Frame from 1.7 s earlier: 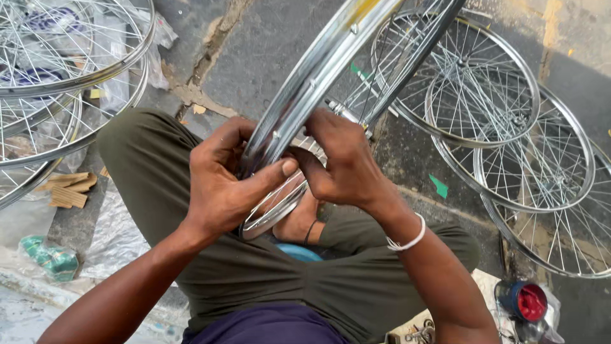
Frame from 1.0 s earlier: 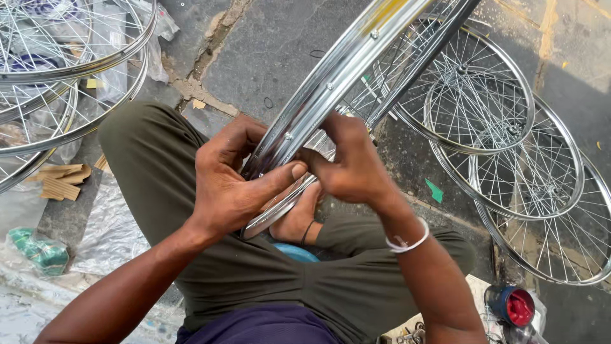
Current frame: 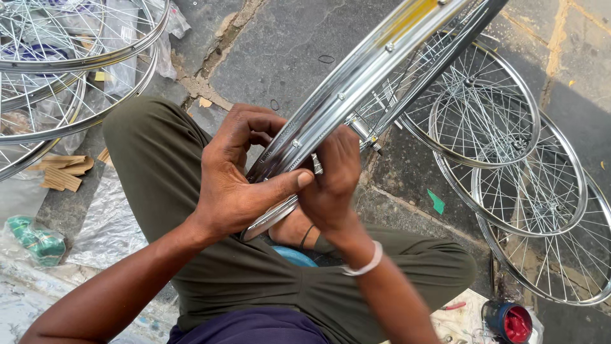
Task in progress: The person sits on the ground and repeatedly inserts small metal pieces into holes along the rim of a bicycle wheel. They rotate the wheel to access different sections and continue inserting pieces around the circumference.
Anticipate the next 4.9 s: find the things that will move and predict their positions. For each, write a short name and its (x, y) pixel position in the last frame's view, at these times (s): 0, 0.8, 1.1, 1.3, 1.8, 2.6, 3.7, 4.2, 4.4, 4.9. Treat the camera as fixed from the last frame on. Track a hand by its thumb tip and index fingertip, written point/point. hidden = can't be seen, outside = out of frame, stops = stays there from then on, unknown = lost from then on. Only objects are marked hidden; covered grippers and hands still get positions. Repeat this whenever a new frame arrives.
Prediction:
chrome spoked bicycle wheel: (358, 115) (379, 123) (377, 127) (382, 124) (373, 118) (370, 123) (368, 110) (366, 125) stops
small round metal spoke key: (317, 163) (312, 152) (311, 152) (312, 142) (320, 150) (333, 162) hidden hidden hidden hidden
left hand: (303, 177)/(284, 129) (305, 172)/(292, 139) (299, 175)/(286, 134) (303, 176)/(292, 126) (303, 183)/(290, 140) (295, 198)/(298, 142) (306, 174)/(288, 127) (279, 184)/(272, 157) (269, 179)/(267, 159) (270, 178)/(270, 162)
right hand: (282, 139)/(296, 124) (304, 157)/(320, 140) (309, 157)/(320, 142) (315, 143)/(325, 126) (296, 167)/(299, 129) (322, 149)/(328, 138) (309, 144)/(327, 137) (298, 194)/(312, 176) (282, 191)/(289, 157) (280, 182)/(292, 174)

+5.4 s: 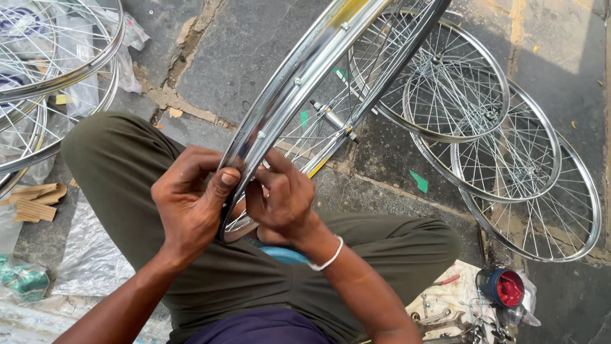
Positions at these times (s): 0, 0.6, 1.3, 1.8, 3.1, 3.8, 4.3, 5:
chrome spoked bicycle wheel: (330, 115) (329, 114) (331, 114) (342, 110) (348, 118) (350, 113) (343, 113) (336, 115)
small round metal spoke key: hidden hidden (297, 139) (279, 140) hidden hidden (291, 166) (252, 171)
left hand: (233, 171)/(234, 160) (239, 169)/(235, 164) (247, 148)/(256, 130) (251, 139)/(253, 138) (252, 139)/(251, 127) (254, 135)/(252, 125) (236, 164)/(238, 147) (229, 176)/(236, 170)
right hand: (250, 172)/(260, 167) (265, 190)/(260, 167) (293, 149)/(306, 130) (259, 160)/(262, 131) (274, 163)/(275, 127) (264, 140)/(272, 127) (281, 168)/(298, 147) (246, 191)/(247, 161)

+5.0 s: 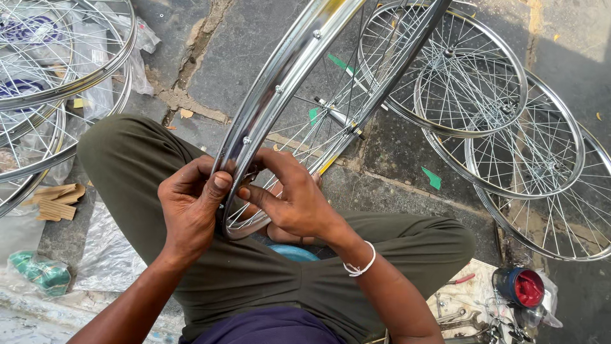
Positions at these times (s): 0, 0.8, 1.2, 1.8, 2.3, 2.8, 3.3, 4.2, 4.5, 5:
chrome spoked bicycle wheel: (334, 113) (336, 116) (353, 107) (346, 110) (343, 109) (351, 109) (335, 114) (340, 119) (337, 107) (339, 109)
small round metal spoke key: (250, 173) (283, 177) (283, 144) (261, 151) (257, 152) (280, 141) (293, 134) (279, 145) (294, 138) (262, 140)
left hand: (226, 179)/(234, 172) (230, 176)/(233, 186) (248, 147)/(251, 132) (233, 150)/(235, 149) (234, 154)/(242, 146) (236, 171)/(242, 149) (246, 135)/(248, 125) (241, 138)/(246, 136) (231, 158)/(237, 133) (238, 131)/(237, 128)
right hand: (245, 193)/(245, 163) (272, 191)/(293, 167) (274, 163)/(296, 133) (252, 176)/(244, 145) (246, 167)/(263, 136) (275, 142)/(291, 126) (282, 146)/(299, 120) (253, 150)/(265, 139) (283, 157)/(298, 143) (265, 158)/(251, 124)

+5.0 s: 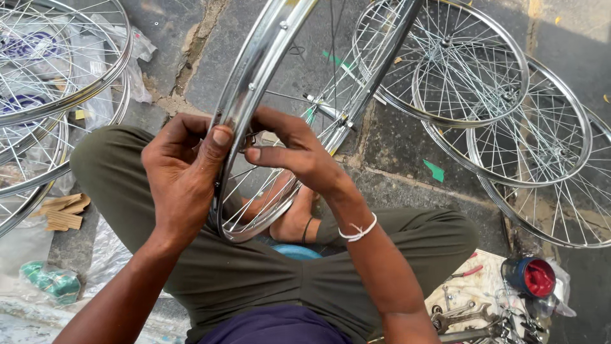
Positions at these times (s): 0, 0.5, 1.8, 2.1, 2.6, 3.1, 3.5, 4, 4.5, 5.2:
small round metal spoke key: (249, 141) hidden (246, 177) (243, 190) (278, 137) (269, 130) (280, 149) (271, 154) (262, 159) (262, 158)
left hand: (223, 133)/(223, 131) (229, 140)/(231, 134) (217, 184)/(224, 180) (220, 184)/(227, 176) (251, 130)/(257, 113) (244, 119)/(248, 121) (226, 166)/(226, 150) (223, 165)/(228, 158) (233, 169)/(246, 155) (238, 177)/(249, 159)
right hand: (253, 159)/(238, 126) (241, 143)/(252, 128) (234, 206)/(229, 179) (237, 190)/(243, 174) (274, 155)/(277, 130) (258, 133)/(266, 115) (274, 175)/(289, 159) (251, 184)/(242, 158) (248, 165)/(258, 158) (244, 182)/(256, 170)

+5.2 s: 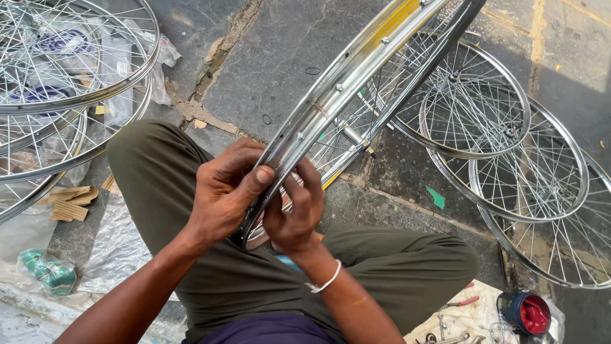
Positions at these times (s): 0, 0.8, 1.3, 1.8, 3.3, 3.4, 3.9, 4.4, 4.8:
small round metal spoke key: (287, 162) (288, 160) (281, 152) (299, 169) (280, 124) (273, 131) (277, 136) (293, 158) (264, 167)
left hand: (264, 178)/(274, 162) (269, 151)/(269, 154) (260, 143)/(264, 149) (243, 186)/(237, 156) (267, 114)/(267, 129) (263, 118)/(266, 124) (262, 121)/(259, 129) (242, 161)/(247, 156) (240, 164)/(245, 167)
right hand: (267, 184)/(281, 172) (273, 178)/(273, 148) (270, 164)/(276, 135) (284, 178)/(301, 162) (269, 143)/(281, 126) (264, 152)/(276, 130) (265, 148)/(280, 132) (286, 174)/(298, 155) (259, 187)/(254, 154)

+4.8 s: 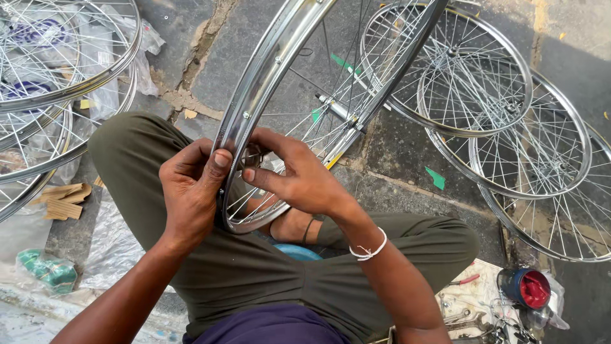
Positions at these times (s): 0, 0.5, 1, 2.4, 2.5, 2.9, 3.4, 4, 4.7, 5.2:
chrome spoked bicycle wheel: (336, 107) (338, 108) (341, 109) (345, 111) (349, 107) (343, 106) (348, 122) (342, 108) (340, 114) (336, 111)
small round metal spoke key: (251, 156) (248, 155) (254, 159) (274, 119) (266, 119) (276, 129) (289, 140) (292, 127) (274, 145) (262, 158)
left hand: (224, 155)/(232, 157) (224, 158)/(236, 156) (229, 153)/(236, 157) (243, 112)/(243, 92) (246, 105)/(244, 104) (248, 120)/(253, 119) (261, 138)/(269, 130) (237, 136)/(248, 126) (261, 128)/(266, 127) (232, 163)/(239, 155)
right hand: (246, 177)/(239, 143) (242, 182)/(238, 155) (258, 177)/(258, 141) (271, 135)/(279, 91) (264, 143)/(257, 100) (265, 138)/(275, 129) (269, 136)/(281, 123) (280, 143)/(296, 120) (255, 152)/(271, 130) (264, 184)/(268, 144)

